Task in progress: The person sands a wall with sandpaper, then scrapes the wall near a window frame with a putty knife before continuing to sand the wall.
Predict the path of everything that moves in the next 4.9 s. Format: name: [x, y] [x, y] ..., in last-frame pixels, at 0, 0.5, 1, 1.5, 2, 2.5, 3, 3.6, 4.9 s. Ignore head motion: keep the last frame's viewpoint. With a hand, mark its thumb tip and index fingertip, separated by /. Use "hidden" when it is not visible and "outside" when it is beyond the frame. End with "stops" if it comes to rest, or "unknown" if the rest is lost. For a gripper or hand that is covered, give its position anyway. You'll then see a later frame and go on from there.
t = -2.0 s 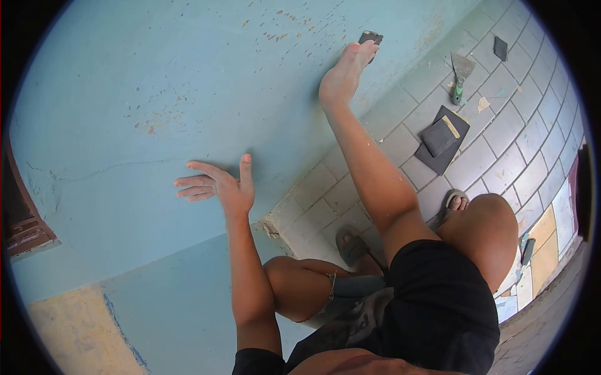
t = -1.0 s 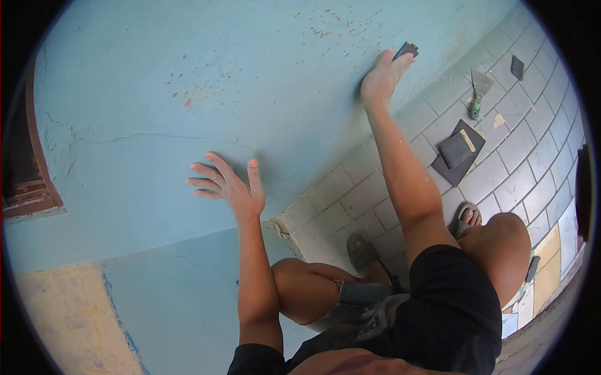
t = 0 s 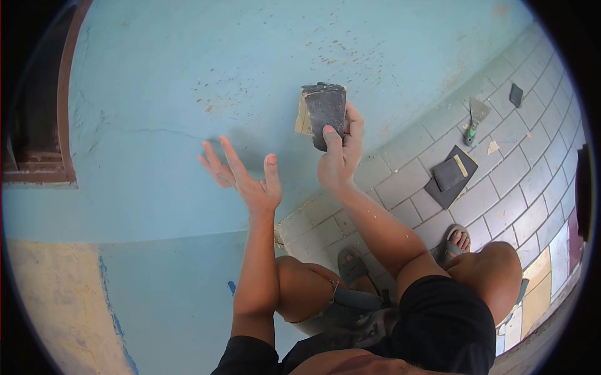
folded dark sandpaper: [322, 114] [237, 163] [221, 180] [241, 166] [229, 172] [113, 198] [96, 139] [173, 132] [90, 51]
left hand: [275, 151]/[213, 141] [210, 185]/[228, 155] [234, 195]/[217, 153] [214, 178]/[225, 158] [214, 182]/[220, 157] [120, 193]/[87, 211] [133, 126]/[83, 130] [198, 131]/[153, 124] [110, 54]/[71, 35]
right hand: [327, 128]/[344, 99] [247, 175]/[251, 132] [241, 184]/[227, 168] [259, 142]/[250, 137] [248, 153]/[250, 151] unknown

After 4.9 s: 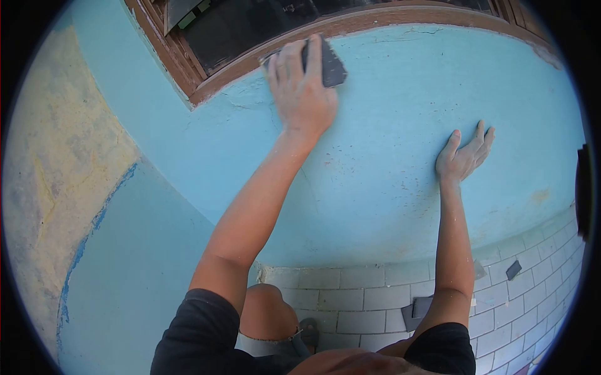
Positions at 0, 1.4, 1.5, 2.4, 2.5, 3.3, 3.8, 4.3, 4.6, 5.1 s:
folded dark sandpaper: [315, 64] [397, 44] [329, 54] [295, 64] [368, 46] [313, 62] [308, 136] [326, 148] [418, 106] [519, 40]
left hand: [320, 80]/[317, 39] [388, 50]/[398, 29] [315, 64]/[329, 39] [286, 77]/[297, 51] [360, 55]/[373, 31] [308, 71]/[322, 43] [291, 111]/[306, 111] [304, 142]/[318, 139] [288, 140]/[280, 124] [234, 79]/[221, 68]
right hand: [457, 129]/[483, 122] [456, 121]/[474, 115] [458, 123]/[476, 116] [452, 120]/[467, 114] [446, 120]/[463, 114] [442, 119]/[453, 111] [332, 139]/[336, 122] [326, 146]/[333, 141] [424, 105]/[421, 89] [523, 53]/[518, 36]

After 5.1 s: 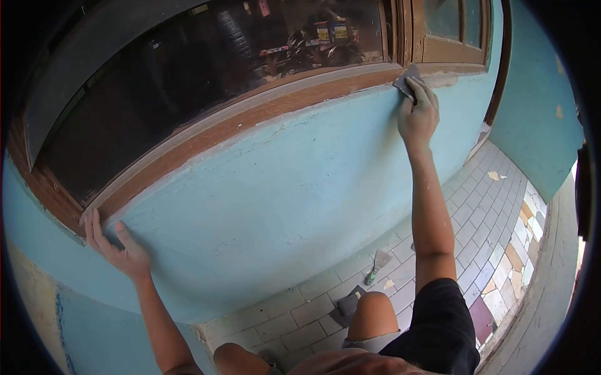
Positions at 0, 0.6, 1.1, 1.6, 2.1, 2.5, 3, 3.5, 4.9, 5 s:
folded dark sandpaper: [409, 82] [327, 105] [323, 102] [346, 93] [340, 96] [261, 126] [278, 118] [350, 97] [415, 78] [388, 84]
left hand: [113, 222]/[95, 208] [117, 225]/[100, 208] [119, 224]/[104, 210] [122, 225]/[108, 212] [124, 223]/[111, 208] [125, 223]/[112, 208] [140, 230]/[113, 212] [138, 224]/[112, 211] [138, 217]/[111, 209] [139, 216]/[111, 209]
right hand: [410, 96]/[409, 78] [339, 122]/[328, 102] [329, 123]/[315, 104] [345, 109]/[335, 94] [320, 109]/[311, 102] [268, 147]/[256, 127] [284, 136]/[270, 121] [350, 113]/[335, 98] [414, 84]/[404, 77] [391, 96]/[379, 86]

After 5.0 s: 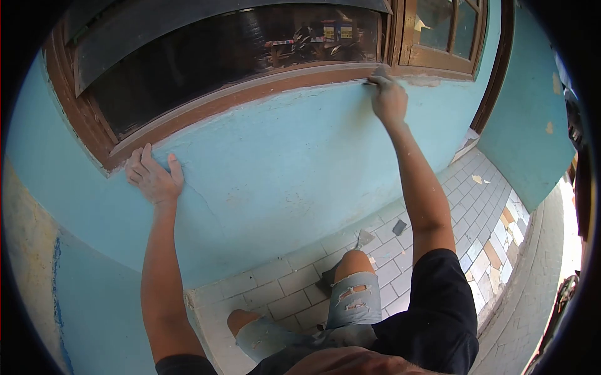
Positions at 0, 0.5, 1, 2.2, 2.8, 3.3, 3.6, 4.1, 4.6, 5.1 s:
folded dark sandpaper: [377, 78] [323, 87] [382, 78] [334, 87] [322, 87] [365, 90] [400, 85] [374, 77] [381, 85] [399, 82]
right hand: [379, 87]/[371, 79] [327, 103]/[316, 92] [378, 88]/[374, 73] [333, 104]/[329, 78] [322, 99]/[326, 78] [369, 92]/[367, 92] [398, 88]/[403, 79] [376, 90]/[372, 71] [370, 94]/[392, 84] [403, 88]/[405, 82]

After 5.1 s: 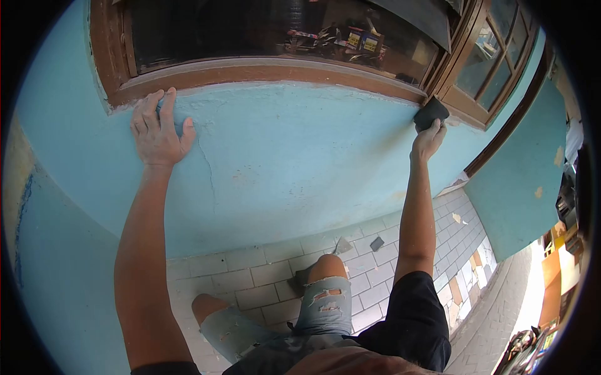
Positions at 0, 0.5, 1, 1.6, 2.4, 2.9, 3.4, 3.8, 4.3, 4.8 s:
folded dark sandpaper: [431, 114] [398, 90] [404, 97] [360, 95] [286, 89] [248, 89] [201, 92] [233, 110] [73, 147] [173, 99]
left hand: [183, 117]/[172, 89] [184, 117]/[172, 89] [185, 116]/[173, 89] [185, 117]/[174, 89] [183, 119]/[174, 89] [179, 122]/[172, 91] [185, 123]/[172, 90] [200, 126]/[181, 96] [90, 136]/[71, 120] [201, 114]/[202, 90]
right hand: [434, 121]/[436, 116] [393, 113]/[398, 89] [400, 114]/[402, 94] [369, 112]/[357, 89] [284, 106]/[281, 82] [245, 107]/[240, 81] [196, 112]/[191, 91] [234, 108]/[226, 102] [319, 66]/[340, 51] [319, 82]/[340, 60]

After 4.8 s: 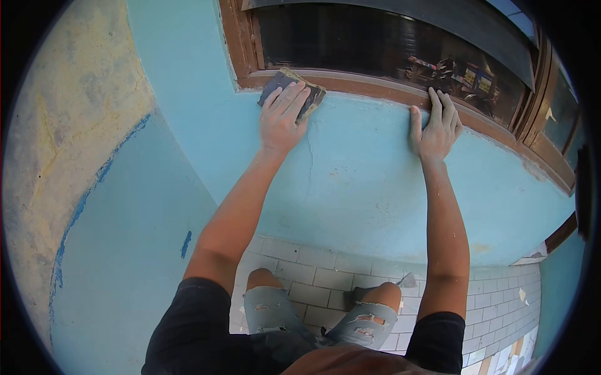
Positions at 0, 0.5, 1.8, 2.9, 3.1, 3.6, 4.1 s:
folded dark sandpaper: [292, 95] [278, 98] [231, 111] [298, 110] [249, 97] [273, 99] [274, 103]
left hand: [313, 112]/[316, 93] [293, 106]/[291, 93] [249, 118]/[247, 105] [284, 128]/[298, 101] [254, 111]/[255, 85] [272, 107]/[275, 90] [278, 113]/[287, 93]
right hand: [414, 106]/[433, 89] [416, 112]/[433, 90] [425, 118]/[442, 99] stops

